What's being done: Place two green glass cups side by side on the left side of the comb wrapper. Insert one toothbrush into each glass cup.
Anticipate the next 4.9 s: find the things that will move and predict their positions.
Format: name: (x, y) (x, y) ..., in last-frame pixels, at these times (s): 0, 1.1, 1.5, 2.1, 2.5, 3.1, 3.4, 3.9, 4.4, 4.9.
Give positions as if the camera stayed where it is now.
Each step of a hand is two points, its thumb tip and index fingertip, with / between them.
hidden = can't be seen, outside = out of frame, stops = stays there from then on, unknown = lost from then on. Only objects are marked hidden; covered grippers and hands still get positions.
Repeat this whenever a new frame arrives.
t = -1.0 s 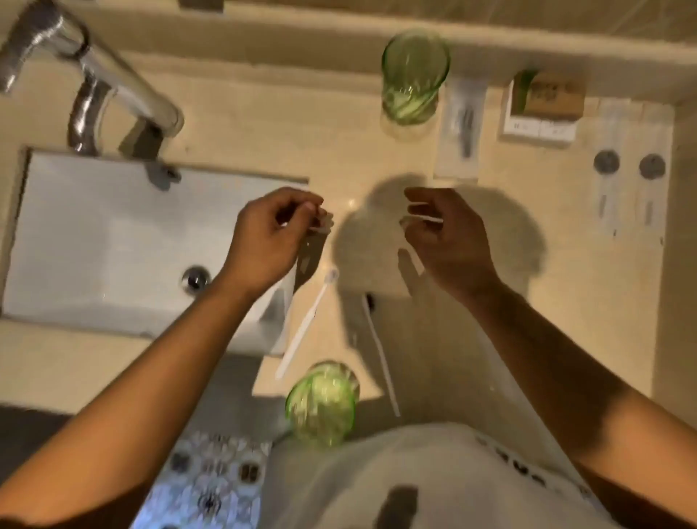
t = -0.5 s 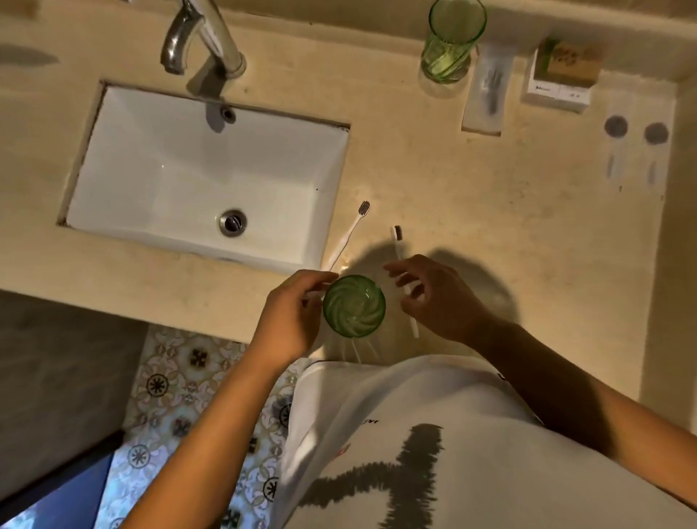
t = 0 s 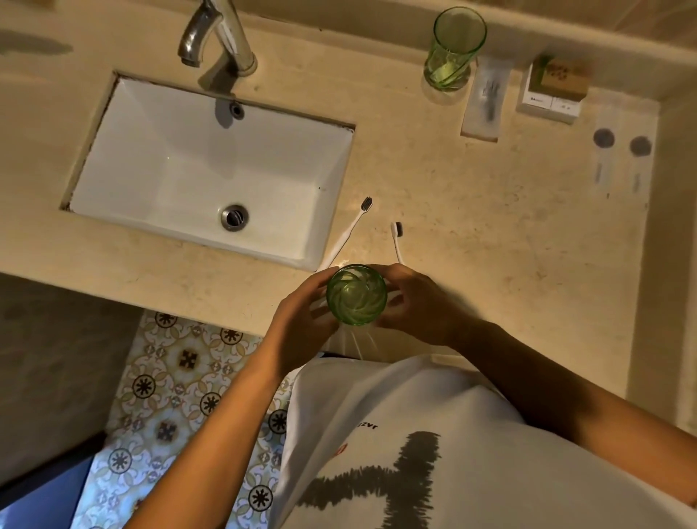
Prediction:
green glass cup: (356, 294) (376, 45) (382, 31) stops
white toothbrush with black bristles: (400, 257) (400, 257) (400, 257) (400, 257) (400, 257) (400, 257) (400, 271) (427, 176) (487, 7) outside
left hand: (343, 319)/(344, 275) (362, 62)/(364, 26) (371, 52)/(362, 16) (371, 54)/(365, 15) (351, 104)/(350, 80) (388, 255)/(394, 257) (401, 260)/(409, 260) (416, 180)/(429, 194) (474, 23)/(484, 11) outside
right hand: (367, 322)/(363, 269) (375, 67)/(399, 44) (378, 53)/(402, 25) (381, 56)/(409, 24) (401, 111)/(406, 90) (390, 251)/(406, 260) (397, 247)/(404, 260) (431, 157)/(429, 166) outside/(487, 1) outside

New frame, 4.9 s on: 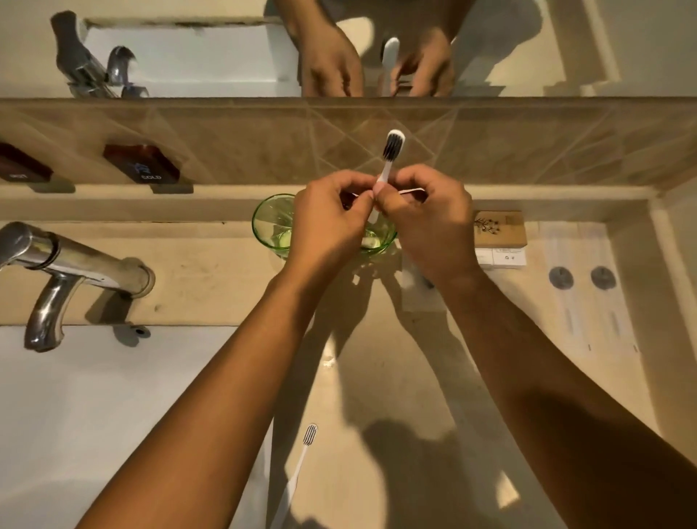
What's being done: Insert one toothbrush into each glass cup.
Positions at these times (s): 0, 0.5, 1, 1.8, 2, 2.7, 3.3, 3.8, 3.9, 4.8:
white toothbrush with black bristles: (380, 187) (391, 201) (391, 205) (395, 200) stops
white toothbrush with dark bristles: (292, 483) (292, 483) (292, 483) (292, 483) (292, 483) (298, 492) (406, 276) (321, 180) (307, 193) (303, 200)
left hand: (374, 192)/(383, 187) (336, 313)/(337, 309) (332, 309)/(328, 319) stops
right hand: (381, 185)/(379, 189) (391, 196)/(392, 202) (396, 194)/(397, 205) (402, 222)/(401, 230) (393, 317)/(388, 322) (291, 479)/(310, 507) (402, 271)/(404, 286) (311, 182)/(311, 198) (303, 192)/(299, 208) (301, 190)/(301, 214)

